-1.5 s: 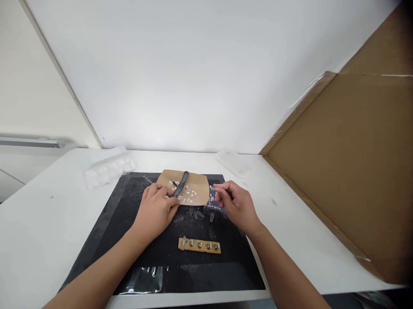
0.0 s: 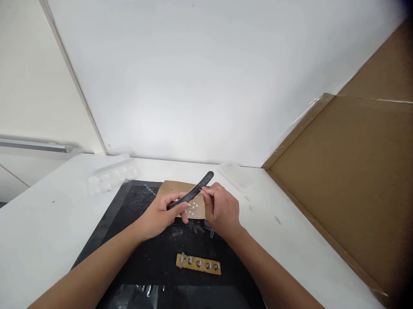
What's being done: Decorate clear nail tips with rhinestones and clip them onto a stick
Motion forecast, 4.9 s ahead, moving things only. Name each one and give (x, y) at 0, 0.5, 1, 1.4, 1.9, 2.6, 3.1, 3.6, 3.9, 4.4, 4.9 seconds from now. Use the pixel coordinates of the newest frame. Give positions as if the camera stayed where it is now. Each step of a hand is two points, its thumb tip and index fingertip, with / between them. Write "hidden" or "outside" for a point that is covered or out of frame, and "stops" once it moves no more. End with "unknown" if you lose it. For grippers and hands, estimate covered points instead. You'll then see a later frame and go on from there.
black nail file: (192, 193) (189, 196) (189, 199) (187, 199) (186, 198) (187, 198) (187, 198) (189, 199) (187, 200) stops
clear nail tip: (200, 189) (194, 196) (192, 199) (189, 203) (190, 198) (195, 193) stops
left hand: (190, 201)/(194, 198) (190, 207)/(186, 215) (187, 203)/(187, 217) (185, 203)/(181, 220) stops
right hand: (204, 192)/(203, 193) (199, 199)/(197, 205) (195, 200)/(197, 205) (194, 199)/(195, 207) (195, 197)/(197, 207) stops

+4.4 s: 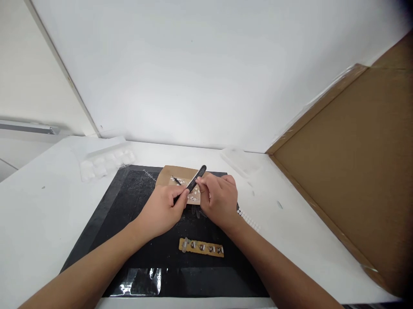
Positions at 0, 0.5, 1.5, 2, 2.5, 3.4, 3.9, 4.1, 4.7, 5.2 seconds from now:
clear nail tip: (197, 180) (198, 180) (198, 184) (201, 182) (205, 179) (205, 182) (195, 190) (202, 185) stops
left hand: (189, 192)/(181, 207) (189, 190)/(182, 207) (189, 191)/(182, 207) (188, 188)/(189, 189) (190, 191)/(195, 185) (197, 194)/(199, 189) (198, 192)/(200, 196) (197, 192)/(199, 194) (197, 194)/(200, 194) (193, 192)/(195, 200)
right hand: (200, 182)/(202, 191) (201, 182)/(204, 191) (201, 183)/(203, 191) (205, 183)/(206, 187) (207, 181)/(208, 185) (208, 184)/(210, 190) (199, 190)/(201, 197) (204, 186)/(206, 192) (204, 188)/(205, 196) (202, 188)/(204, 196)

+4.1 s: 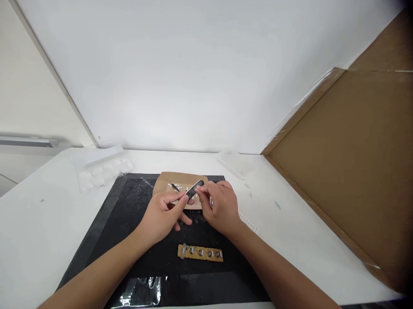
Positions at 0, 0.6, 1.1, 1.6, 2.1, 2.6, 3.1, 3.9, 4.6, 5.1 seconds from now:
left hand: (191, 197)/(194, 199) (192, 198)/(196, 199) (188, 196)/(191, 205) (188, 196)/(190, 209) (188, 196)/(190, 210) (187, 196)/(189, 210) (187, 197)/(189, 210) (186, 195)/(188, 207) (185, 195)/(185, 207) (185, 194)/(186, 201)

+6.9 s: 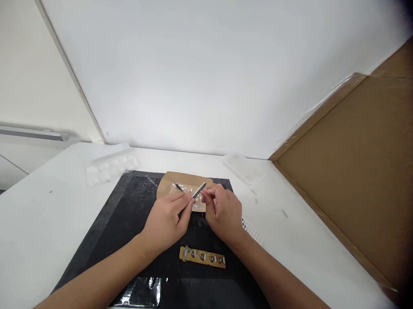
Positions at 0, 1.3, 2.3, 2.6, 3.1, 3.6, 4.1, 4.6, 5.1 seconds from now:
left hand: (192, 202)/(199, 203) (192, 200)/(198, 205) (189, 203)/(194, 199) (188, 202)/(193, 197) (187, 202)/(194, 195) (190, 202)/(196, 199) stops

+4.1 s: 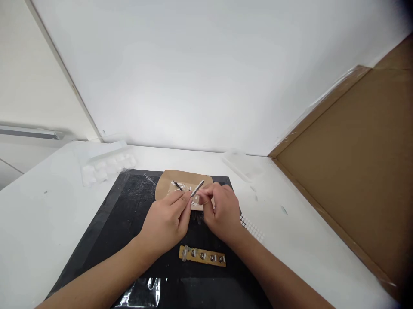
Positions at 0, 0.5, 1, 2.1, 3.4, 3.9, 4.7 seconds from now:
left hand: (191, 201)/(197, 198) (190, 201)/(198, 199) (191, 200)/(198, 199) (195, 199)/(199, 206) (190, 202)/(197, 191) stops

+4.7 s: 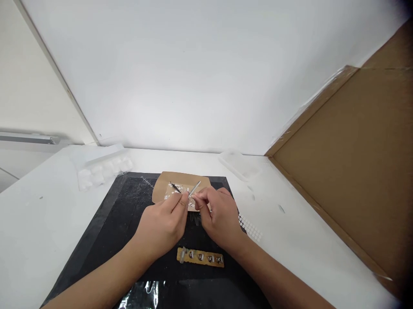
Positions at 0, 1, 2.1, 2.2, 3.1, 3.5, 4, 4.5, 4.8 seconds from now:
black nail file: (188, 197) (186, 192) (190, 196) (190, 197) (175, 198) (173, 200) (174, 199) (165, 200) (166, 200)
clear nail tip: (192, 197) (199, 194) (203, 188) (203, 189) (199, 191) (200, 191) (197, 194) (193, 197) (196, 199)
left hand: (184, 203)/(191, 193) (185, 197)/(190, 184) (192, 200)/(197, 190) (191, 200)/(197, 189) (180, 194)/(183, 191) (177, 190)/(180, 187) (174, 191)/(183, 169) (192, 199)/(196, 198) (193, 201)/(196, 195)
right hand: (197, 193)/(200, 202) (203, 194)/(202, 198) (207, 189)/(207, 193) (206, 189)/(207, 194) (202, 193)/(203, 188) (203, 192)/(203, 192) (200, 194)/(203, 196) (197, 199)/(205, 198) (198, 198)/(207, 200)

